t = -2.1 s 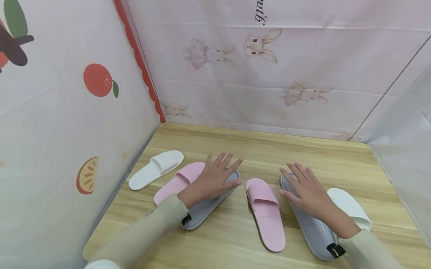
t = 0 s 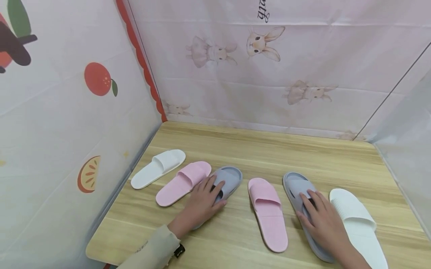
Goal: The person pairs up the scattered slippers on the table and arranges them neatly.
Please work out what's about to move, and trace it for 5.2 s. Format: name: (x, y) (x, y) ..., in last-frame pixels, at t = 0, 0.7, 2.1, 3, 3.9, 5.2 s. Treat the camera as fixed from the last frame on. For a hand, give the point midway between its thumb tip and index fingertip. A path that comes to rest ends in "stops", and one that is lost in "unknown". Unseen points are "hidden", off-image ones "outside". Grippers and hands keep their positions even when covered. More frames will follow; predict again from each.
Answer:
gray slipper: (215, 197) (215, 196) (222, 196) (226, 187) (232, 177) (238, 167)
gray slipper: (311, 216) (311, 216) (297, 202) (292, 194) (286, 184) (281, 172)
left hand: (222, 191) (223, 190) (229, 184) (234, 174) (238, 165) (244, 155)
right hand: (295, 204) (296, 204) (284, 190) (280, 182) (275, 173) (268, 161)

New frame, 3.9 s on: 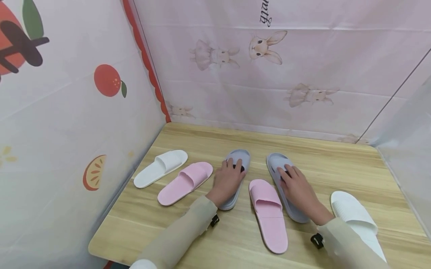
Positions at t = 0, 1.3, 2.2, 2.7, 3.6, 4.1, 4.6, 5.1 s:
gray slipper: (233, 178) (239, 168) (242, 163) (243, 161) (245, 156) (245, 155) stops
gray slipper: (287, 186) (281, 174) (278, 166) (276, 164) (273, 158) (272, 157) stops
left hand: (240, 166) (246, 156) (248, 151) (249, 150) (250, 145) (251, 144) stops
right hand: (276, 174) (269, 162) (266, 155) (265, 152) (261, 148) (261, 147) (260, 145) (259, 143)

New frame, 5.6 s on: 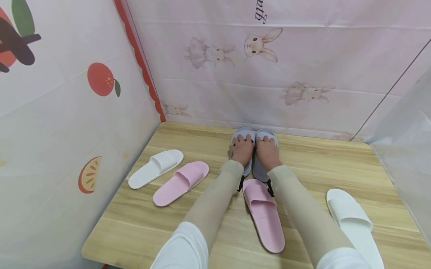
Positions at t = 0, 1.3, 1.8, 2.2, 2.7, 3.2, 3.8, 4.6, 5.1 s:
pink slipper: (181, 183) (181, 183) (181, 183) (181, 183) (181, 183) (182, 184) (181, 183) (186, 190) (190, 196)
left hand: (248, 140) (242, 139) (240, 141) (216, 146) (203, 166) (196, 175) (192, 174) (193, 176) (196, 180)
right hand: (255, 142) (254, 143) (250, 152) (255, 166) (250, 182) (253, 197) (250, 198) (248, 198) (243, 197)

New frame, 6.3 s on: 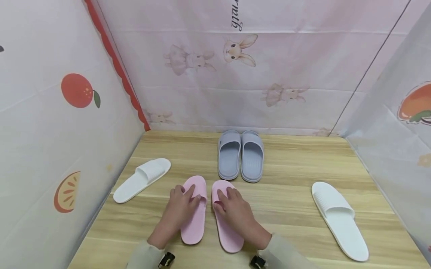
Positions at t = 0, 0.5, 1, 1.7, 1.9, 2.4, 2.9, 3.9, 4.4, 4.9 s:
pink slipper: (193, 209) (194, 210) (190, 208) (184, 202) (183, 201) (182, 197) (182, 191) (182, 179) (182, 175) (182, 170)
pink slipper: (228, 215) (223, 216) (218, 214) (210, 208) (209, 206) (208, 202) (206, 197) (204, 185) (204, 180) (203, 175)
left hand: (194, 190) (194, 189) (190, 188) (187, 188) (189, 189) (187, 184) (186, 179) (187, 167) (186, 162) (186, 158)
right hand: (213, 197) (208, 197) (205, 195) (199, 191) (198, 189) (197, 185) (195, 179) (195, 168) (194, 163) (194, 160)

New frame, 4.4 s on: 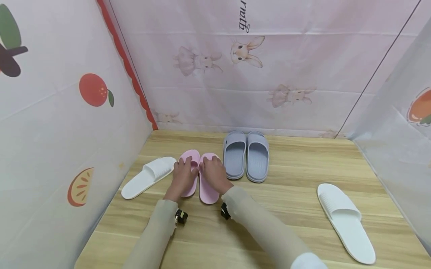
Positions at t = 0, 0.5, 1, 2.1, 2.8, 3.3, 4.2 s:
pink slipper: (188, 173) (188, 168) (189, 164) (190, 156) (191, 153) stops
pink slipper: (209, 179) (209, 174) (209, 170) (209, 163) (208, 160) stops
left hand: (192, 161) (192, 157) (193, 153) (194, 146) (194, 144) (194, 142) (194, 140)
right hand: (200, 162) (200, 159) (200, 155) (201, 149) (202, 146) (201, 145) (201, 142)

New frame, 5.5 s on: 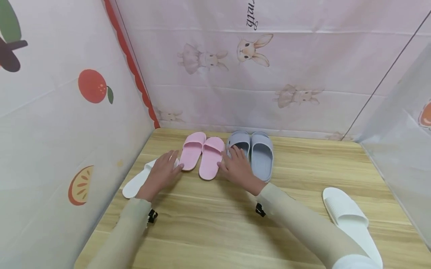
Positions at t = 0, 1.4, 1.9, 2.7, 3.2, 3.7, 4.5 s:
white slipper: (148, 176) (148, 176) (151, 175) (153, 178) (155, 183) (160, 191) (172, 207)
white slipper: (353, 226) (353, 226) (353, 226) (354, 227) (354, 229) (348, 231) (335, 232)
left hand: (178, 158) (157, 168) (158, 165) (160, 166) (161, 169) (164, 176) (175, 190)
right hand: (217, 157) (303, 171) (328, 187) (335, 204) (335, 206) (330, 209) (320, 210)

